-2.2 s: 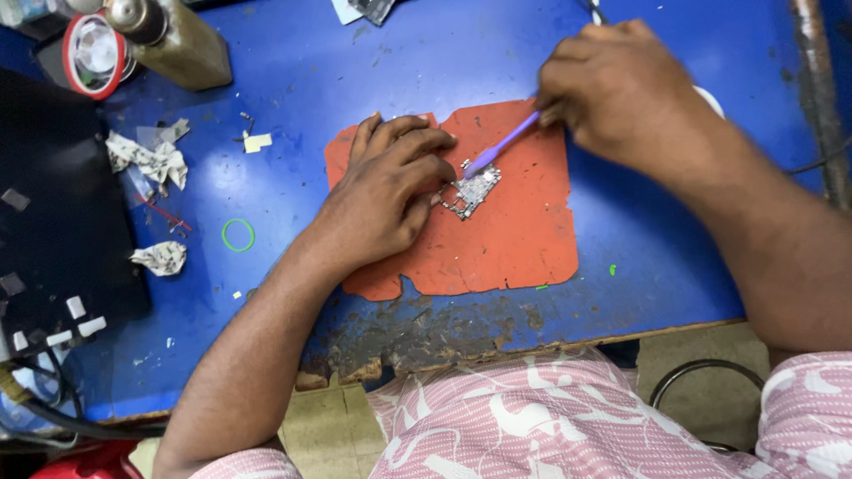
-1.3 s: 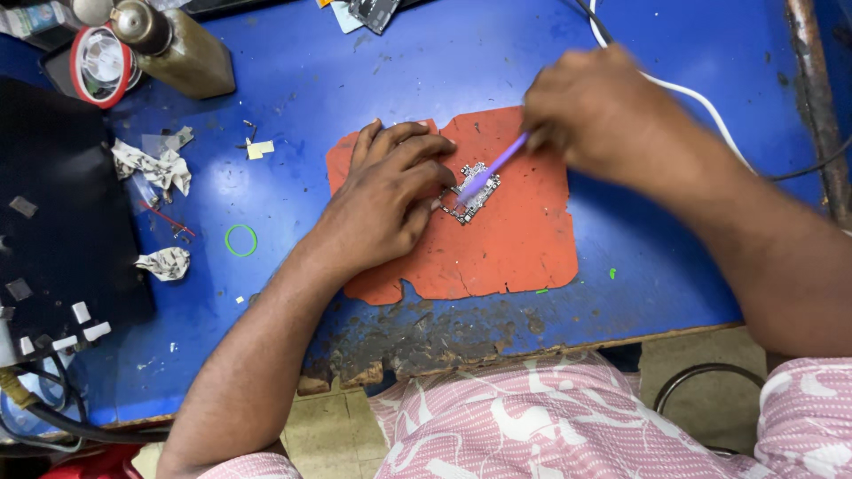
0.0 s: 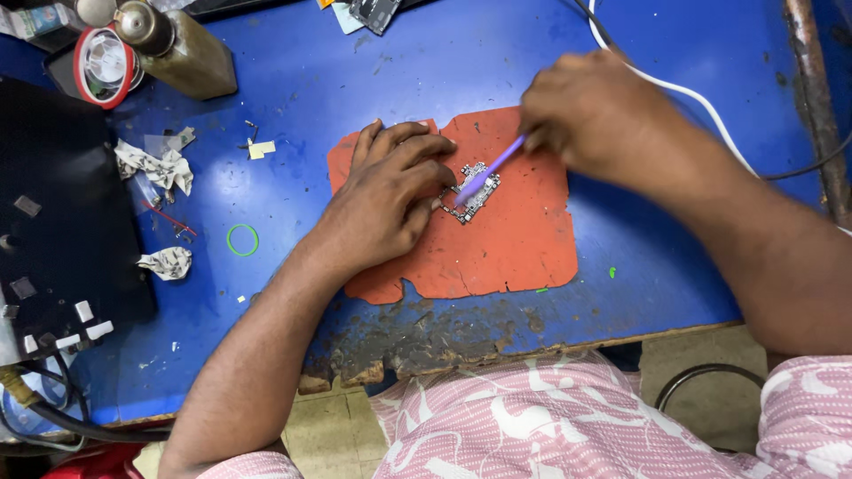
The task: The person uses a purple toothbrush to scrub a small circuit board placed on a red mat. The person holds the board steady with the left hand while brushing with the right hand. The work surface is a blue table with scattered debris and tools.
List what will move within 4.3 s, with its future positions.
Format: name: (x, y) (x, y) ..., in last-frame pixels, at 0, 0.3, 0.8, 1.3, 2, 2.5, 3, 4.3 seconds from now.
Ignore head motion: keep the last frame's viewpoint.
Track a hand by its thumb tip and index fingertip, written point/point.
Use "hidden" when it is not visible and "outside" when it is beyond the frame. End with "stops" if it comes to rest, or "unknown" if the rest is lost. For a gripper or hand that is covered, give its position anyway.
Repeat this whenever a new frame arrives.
right hand: (538, 141)/(530, 134) (545, 140)/(533, 141) (542, 125)/(539, 117) (540, 135)/(532, 135) (539, 133)/(535, 128) (548, 136)/(536, 136) (532, 133)/(536, 122) (541, 134)/(536, 131)

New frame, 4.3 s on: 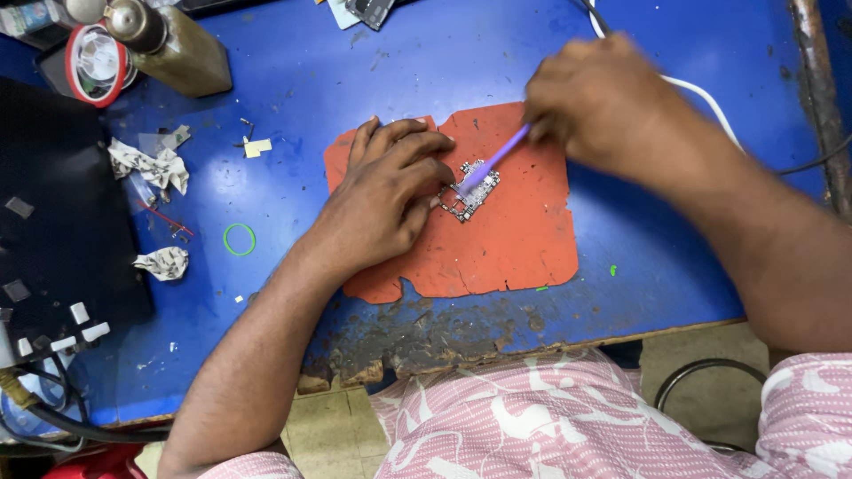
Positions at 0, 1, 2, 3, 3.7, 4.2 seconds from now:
purple toothbrush: (499, 156) (502, 155) (505, 145) (507, 146) (508, 142) (487, 168)
right hand: (541, 130)/(536, 127) (543, 132)/(533, 128) (539, 124)/(542, 120) (541, 124)/(544, 119) (540, 117)/(542, 110) (549, 127)/(540, 131)

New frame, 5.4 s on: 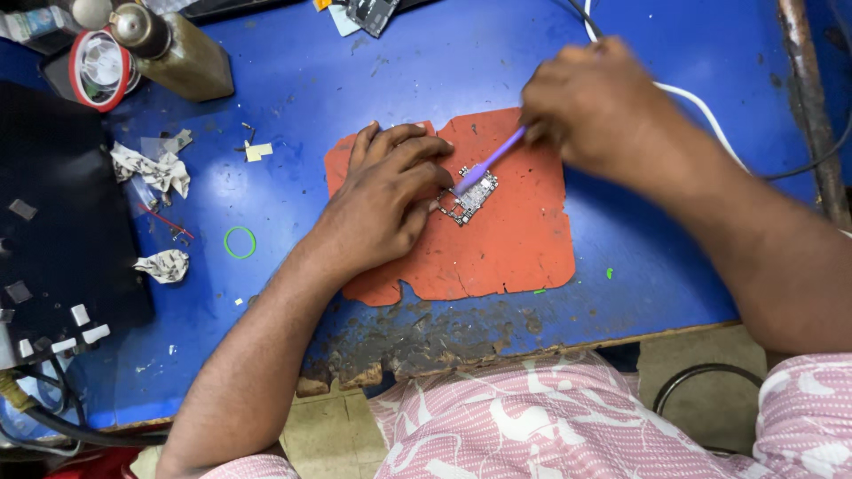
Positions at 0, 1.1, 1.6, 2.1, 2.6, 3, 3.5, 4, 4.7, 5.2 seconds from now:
purple toothbrush: (495, 157) (482, 177) (496, 156) (490, 169) (493, 160) (482, 179) (503, 150) (484, 179) (493, 181) (506, 166)
right hand: (542, 130)/(537, 125) (541, 137)/(530, 137) (541, 133)/(539, 129) (542, 139)/(531, 141) (543, 130)/(536, 130) (537, 142)/(533, 138) (539, 132)/(541, 122) (546, 142)/(537, 137) (545, 147)/(537, 142) (546, 136)/(540, 131)

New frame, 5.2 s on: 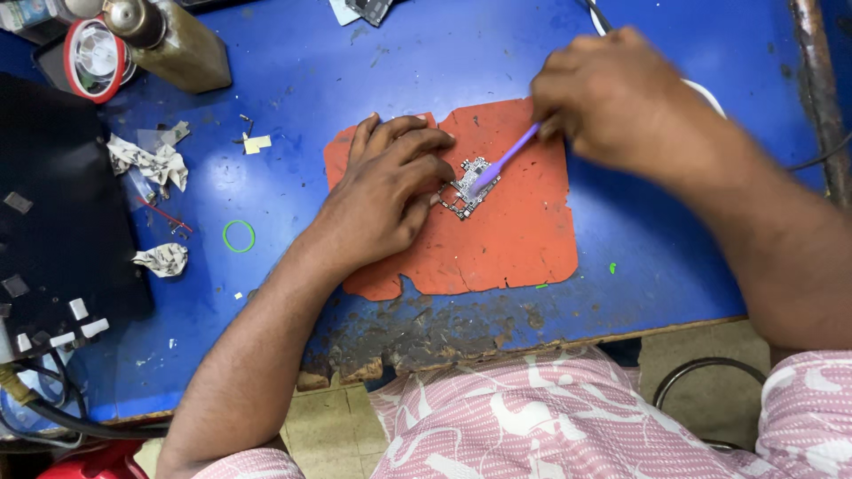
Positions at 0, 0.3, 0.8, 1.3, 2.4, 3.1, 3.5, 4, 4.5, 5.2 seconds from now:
purple toothbrush: (507, 157) (512, 150) (490, 167) (497, 155) (488, 165) (493, 163) (507, 144) (487, 170) (507, 143) (501, 144)

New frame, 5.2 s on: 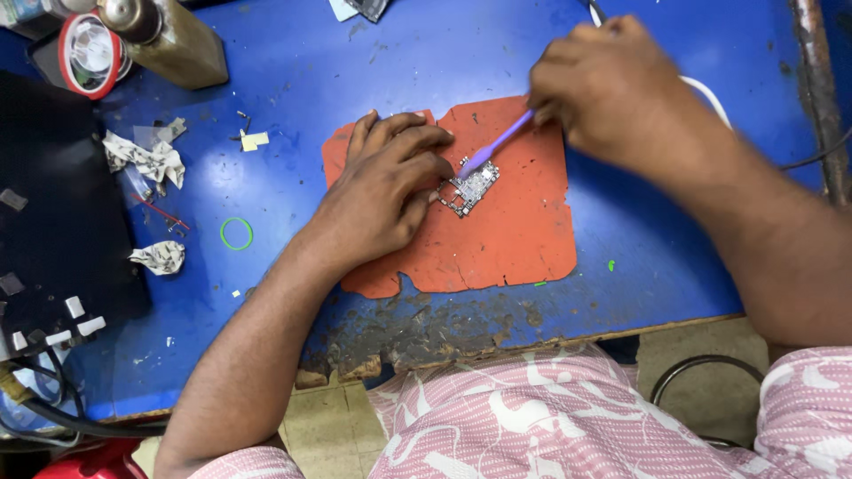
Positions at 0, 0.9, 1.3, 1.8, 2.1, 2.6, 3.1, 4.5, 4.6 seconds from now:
purple toothbrush: (499, 142) (500, 149) (502, 141) (487, 166) (482, 172) (506, 145) (488, 170) (508, 149) (499, 155)
right hand: (536, 119)/(538, 112) (541, 126)/(536, 121) (537, 117)/(538, 110) (561, 136)/(541, 128) (542, 133)/(530, 129) (541, 121)/(545, 114) (554, 137)/(537, 134) (541, 128)/(542, 119) (547, 124)/(538, 123)

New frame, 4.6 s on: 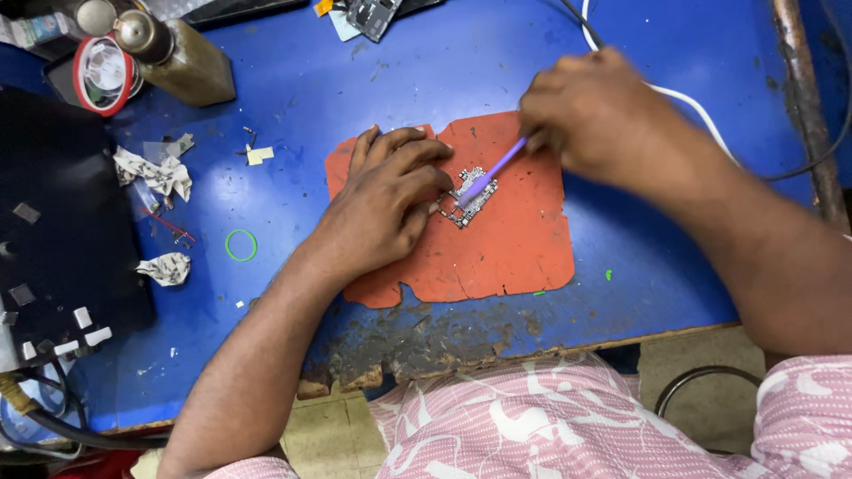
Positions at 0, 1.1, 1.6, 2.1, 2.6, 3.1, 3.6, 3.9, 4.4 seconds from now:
purple toothbrush: (497, 168) (490, 178) (493, 168) (499, 159) (485, 174) (502, 156) (481, 179) (481, 176) (502, 154)

